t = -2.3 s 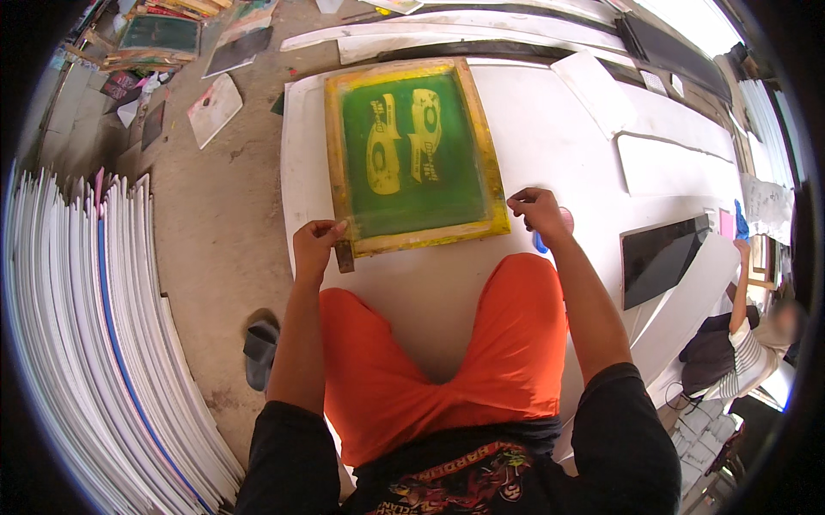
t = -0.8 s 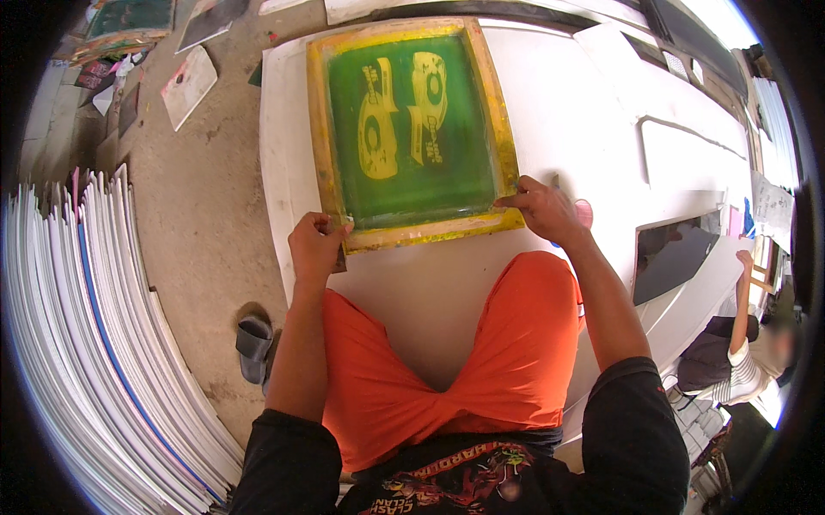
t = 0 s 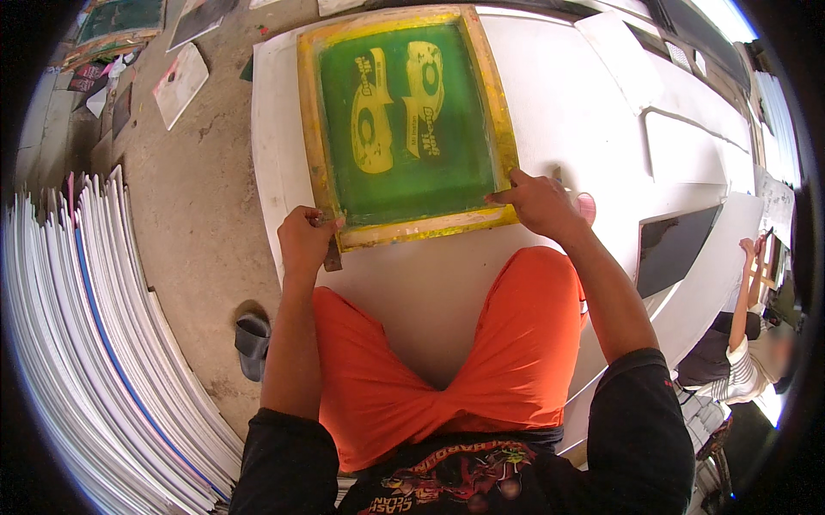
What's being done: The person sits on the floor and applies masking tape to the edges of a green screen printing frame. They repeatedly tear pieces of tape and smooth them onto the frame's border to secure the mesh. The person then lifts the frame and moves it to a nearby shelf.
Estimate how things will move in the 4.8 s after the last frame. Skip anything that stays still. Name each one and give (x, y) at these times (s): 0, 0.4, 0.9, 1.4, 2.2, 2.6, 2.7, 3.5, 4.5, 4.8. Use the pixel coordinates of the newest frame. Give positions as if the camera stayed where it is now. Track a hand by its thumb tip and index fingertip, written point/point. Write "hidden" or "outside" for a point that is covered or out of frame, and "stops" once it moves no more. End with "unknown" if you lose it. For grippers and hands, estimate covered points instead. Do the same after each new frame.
left hand: (339, 221)/(315, 215) (342, 222)/(318, 216) (346, 227)/(323, 222) (346, 227)/(315, 210) (378, 252)/(374, 214) (377, 249)/(375, 225) (377, 247)/(376, 222) (390, 238)/(390, 204) (484, 238)/(485, 201) (500, 246)/(499, 204)
right hand: (520, 199)/(492, 201) (520, 202)/(490, 207) (521, 203)/(493, 208) (516, 202)/(498, 204) (410, 247)/(404, 211) (408, 244)/(408, 225) (410, 241)/(405, 219) (465, 248)/(460, 205) (483, 192)/(513, 176) (502, 189)/(515, 188)

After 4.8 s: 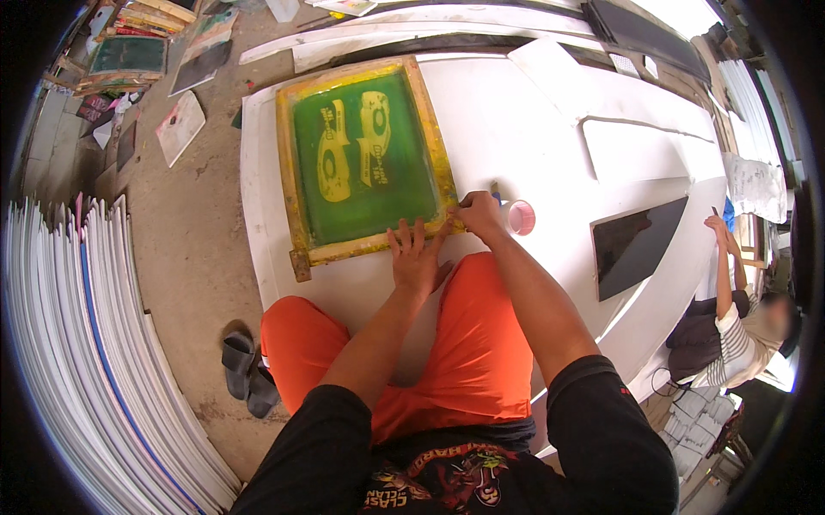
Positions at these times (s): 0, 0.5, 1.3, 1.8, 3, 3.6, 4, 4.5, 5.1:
left hand: (453, 261)/(447, 223) (453, 264)/(447, 224) (451, 244)/(436, 218) stops
right hand: (450, 210)/(464, 209) (447, 215)/(456, 179) (445, 194)/(463, 180) (447, 210)/(458, 204) (446, 213)/(452, 210) (451, 202)/(453, 196) (447, 201)/(470, 192) (450, 212)/(460, 211) (452, 212)/(470, 210)

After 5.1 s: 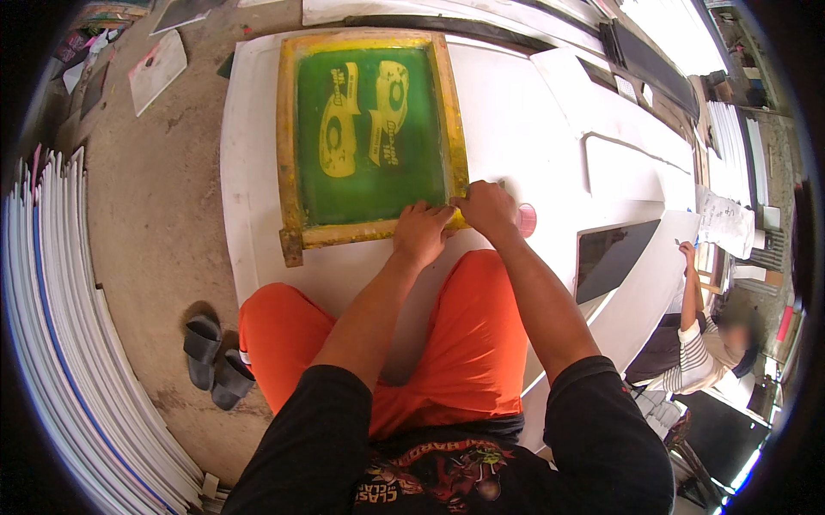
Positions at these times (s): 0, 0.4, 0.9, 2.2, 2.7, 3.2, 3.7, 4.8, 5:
left hand: (448, 232)/(450, 208) (443, 233)/(451, 211) (440, 230)/(451, 211) (396, 230)/(396, 211) (299, 219)/(283, 227) (298, 209)/(287, 204) (277, 188)/(267, 216) (301, 221)/(286, 225) (294, 220)/(278, 224)
right hand: (455, 203)/(472, 204) (462, 202)/(480, 202) (450, 199)/(467, 197) (427, 249)/(425, 209) (322, 257)/(319, 224) (314, 256)/(312, 230) (302, 249)/(303, 233) stops

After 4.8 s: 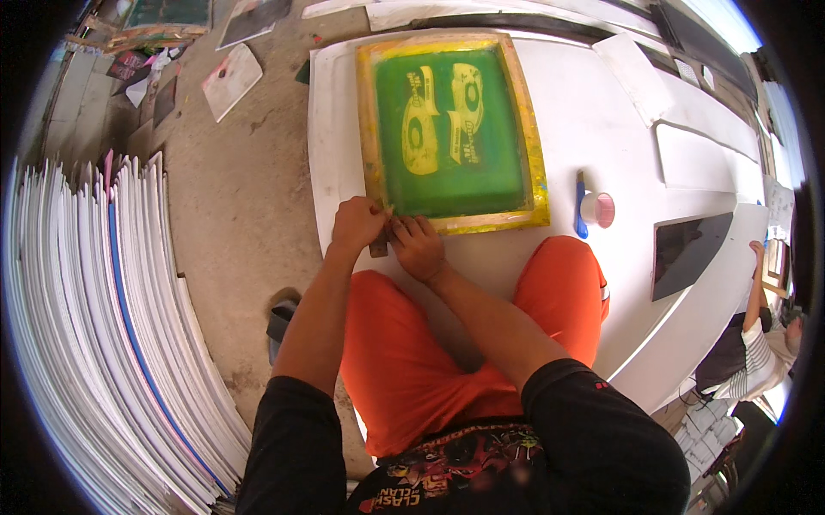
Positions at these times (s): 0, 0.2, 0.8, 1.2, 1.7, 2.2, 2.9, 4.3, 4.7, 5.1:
left hand: (390, 213)/(375, 217) (383, 212)/(368, 216) (385, 210)/(366, 215) (384, 208)/(364, 205) (387, 208)/(364, 208) (385, 205)/(365, 208) (385, 206)/(366, 210) (384, 202)/(368, 213) (382, 203)/(358, 205) (420, 239)/(414, 213)
right hand: (396, 239)/(393, 225) (395, 242)/(394, 220) (399, 249)/(394, 224) (401, 243)/(403, 220) (382, 245)/(394, 218) (382, 246)/(396, 213) (385, 245)/(399, 220) (453, 235)/(457, 216) (504, 224)/(504, 214) (525, 203)/(517, 191)

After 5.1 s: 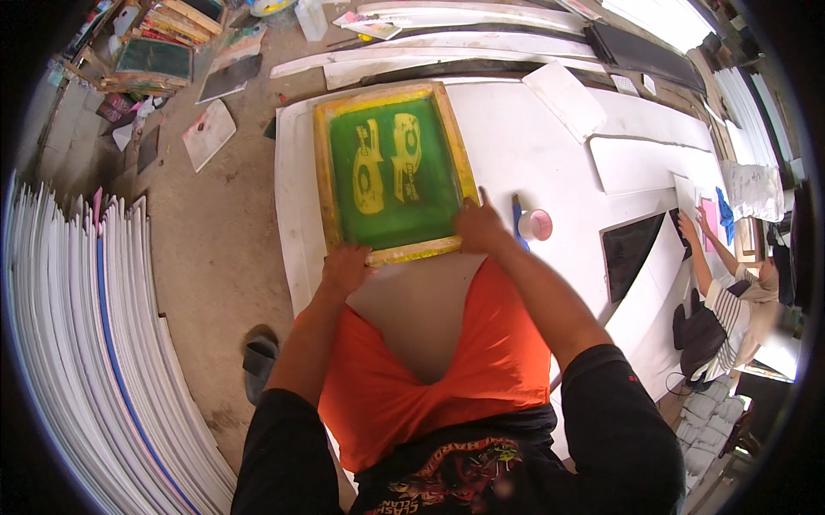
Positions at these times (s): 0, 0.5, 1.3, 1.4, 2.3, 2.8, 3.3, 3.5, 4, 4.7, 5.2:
left hand: (377, 273)/(369, 250) (376, 273)/(370, 252) (377, 270)/(370, 258) (375, 272)/(367, 260) (331, 214)/(317, 198) (331, 229)/(320, 207) stops
right hand: (467, 231)/(460, 221) (473, 220)/(466, 209) (459, 216)/(463, 211) (456, 218)/(457, 206) (434, 190)/(443, 166) (341, 164)/(339, 145) (353, 224)/(345, 208) (350, 227)/(346, 216) (352, 220)/(352, 220) (348, 194)/(354, 198) (345, 159)/(349, 161)

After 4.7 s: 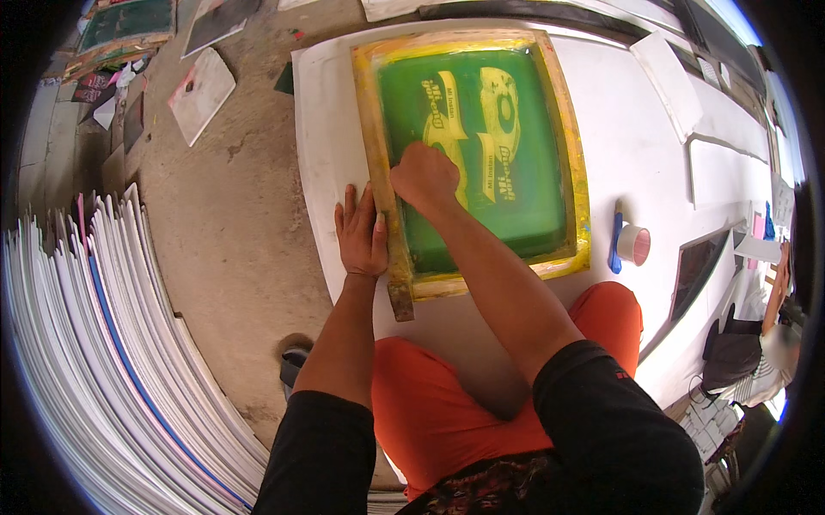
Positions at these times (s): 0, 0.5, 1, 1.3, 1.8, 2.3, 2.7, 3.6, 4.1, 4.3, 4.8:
right hand: (405, 176)/(413, 179) (397, 122)/(402, 124) (414, 253)/(412, 228) (434, 288)/(426, 266) (440, 297)/(432, 268) (442, 302)/(435, 274) (442, 304)/(425, 288) (434, 302)/(423, 295) (427, 298)/(420, 287) (427, 296)/(421, 285) (426, 315)/(422, 285)

